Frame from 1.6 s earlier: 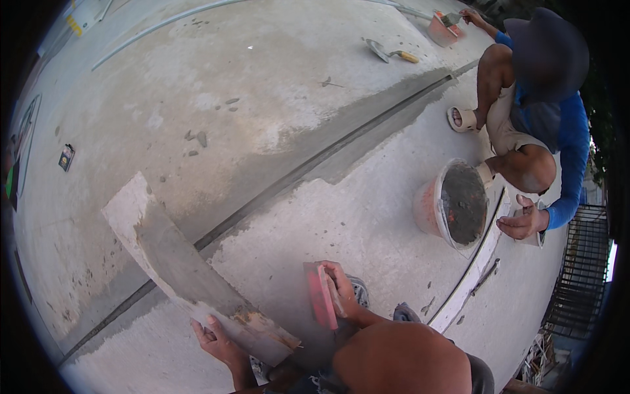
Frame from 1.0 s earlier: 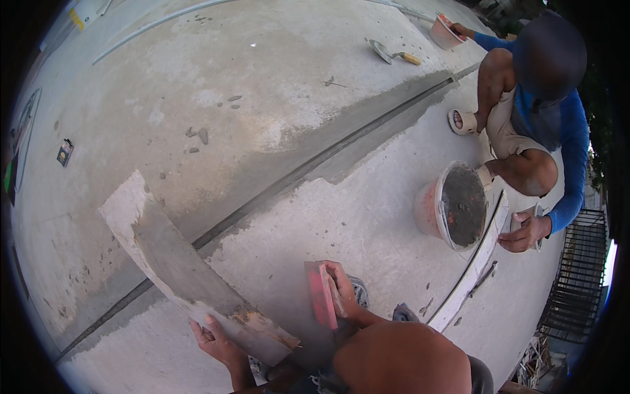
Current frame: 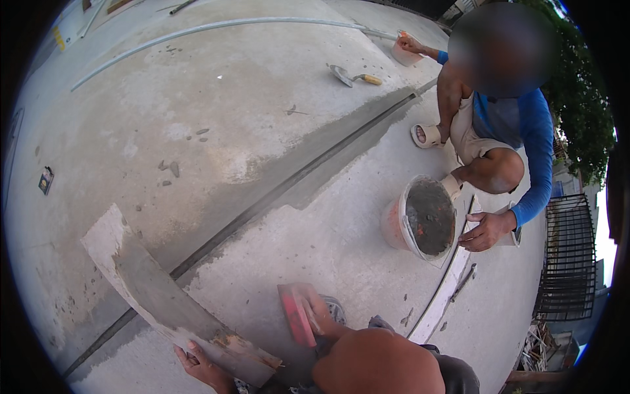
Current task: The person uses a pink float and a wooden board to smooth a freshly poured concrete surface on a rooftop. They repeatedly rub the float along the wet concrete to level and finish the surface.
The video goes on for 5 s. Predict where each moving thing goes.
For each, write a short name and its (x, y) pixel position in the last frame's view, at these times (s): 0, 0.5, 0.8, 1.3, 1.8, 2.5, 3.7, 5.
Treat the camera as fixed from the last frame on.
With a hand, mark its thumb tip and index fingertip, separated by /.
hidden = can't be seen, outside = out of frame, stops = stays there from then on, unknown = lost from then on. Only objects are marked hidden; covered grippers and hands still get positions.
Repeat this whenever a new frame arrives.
pink plastering float: (296, 315) (297, 317) (298, 315) (298, 314) (299, 313) (314, 300) (304, 309) (320, 264)
mortar-stained wooden board: (167, 305) (167, 305) (166, 306) (164, 305) (154, 313) outside (139, 378) (189, 283)
left hand: (186, 343)/(176, 337) (186, 343)/(176, 339) (187, 344)/(175, 342) (186, 346)/(177, 340) (176, 351)/(169, 342) outside (148, 389)/outside (201, 326)/(188, 318)
right hand: (300, 297)/(296, 286) (299, 296)/(295, 285) (300, 295)/(296, 282) (300, 296)/(296, 283) (301, 293)/(297, 281) (318, 284)/(313, 273) (305, 291)/(302, 280) (346, 248)/(346, 256)

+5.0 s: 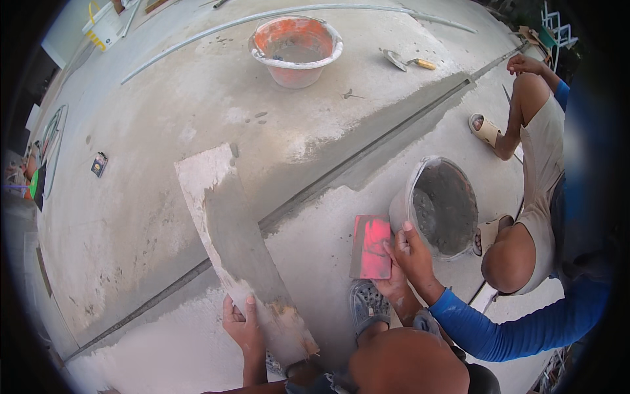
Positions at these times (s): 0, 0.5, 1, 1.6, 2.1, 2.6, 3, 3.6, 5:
pink plastering float: (371, 247) (308, 276) (219, 309) (144, 326) outside (125, 334) (144, 330) (236, 351) (241, 350)
mortar-stained wooden board: (242, 256) (205, 278) (155, 307) (170, 387) outside (114, 309) (128, 310) (184, 323) (196, 329)
left hand: (248, 297)/(237, 289) (216, 307)/(208, 296) (172, 328)/(173, 315) outside outside (122, 340)/(126, 337) (134, 332)/(133, 325) (174, 328)/(180, 320) (185, 330)/(195, 323)
right hand: (398, 234)/(396, 242) (353, 267)/(351, 270) (197, 314)/(201, 306) (153, 338)/(149, 326) outside (128, 345)/(130, 338) (144, 343)/(150, 332) (233, 357)/(236, 349) (242, 357)/(239, 356)

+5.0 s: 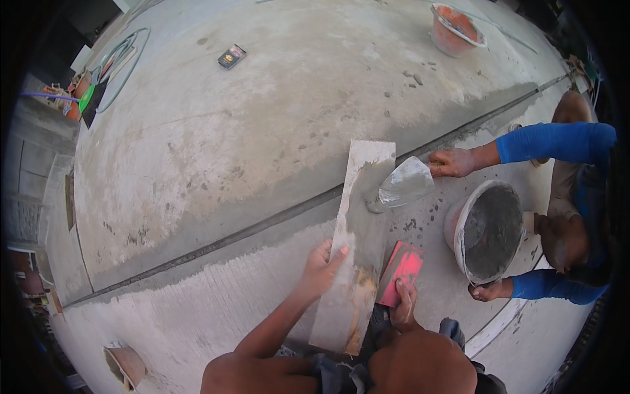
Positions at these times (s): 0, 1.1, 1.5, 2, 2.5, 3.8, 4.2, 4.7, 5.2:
pink plastering float: (401, 274) (386, 270) (348, 228) (193, 141) (91, 312) (142, 295) (133, 287) (125, 293) (105, 326)
mortar-stained wooden board: (356, 246) (239, 261) (157, 338) (156, 334) (155, 348) (121, 349) (109, 337) (102, 317) (114, 315)
left hand: (345, 247)/(348, 242) (236, 285)/(232, 272) (155, 349)/(155, 343) (161, 343)/(162, 342) (169, 360)/(170, 360) (126, 359)/(129, 359) (117, 348)/(119, 348) (111, 332)/(112, 329) (118, 326)/(123, 322)
right hand: (400, 283)/(394, 283) (385, 280)/(385, 274) (358, 243)/(347, 227) (171, 108)/(179, 114) (70, 303)/(86, 305) (139, 289)/(141, 293) (128, 279)/(131, 279) (122, 290)/(124, 285) (105, 324)/(101, 319)

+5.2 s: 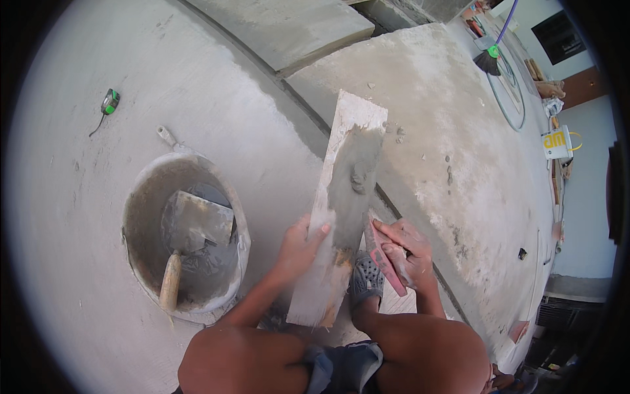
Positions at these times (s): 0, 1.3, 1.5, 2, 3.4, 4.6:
pink plastering float: (385, 252) (343, 190) (345, 185) (343, 182) (324, 163) (345, 198)
mortar-stained wooden board: (342, 207) (278, 226) (280, 224) (284, 220) (275, 217) (285, 232)
left hand: (325, 224)/(323, 220) (273, 246)/(268, 239) (274, 248)/(270, 241) (277, 245)/(272, 238) (272, 243)/(268, 235) (270, 248)/(272, 248)
right hand: (381, 246)/(379, 221) (337, 189)/(343, 169) (337, 181)/(343, 165) (335, 175)/(336, 161) (315, 160)/(319, 147) (344, 184)/(340, 170)

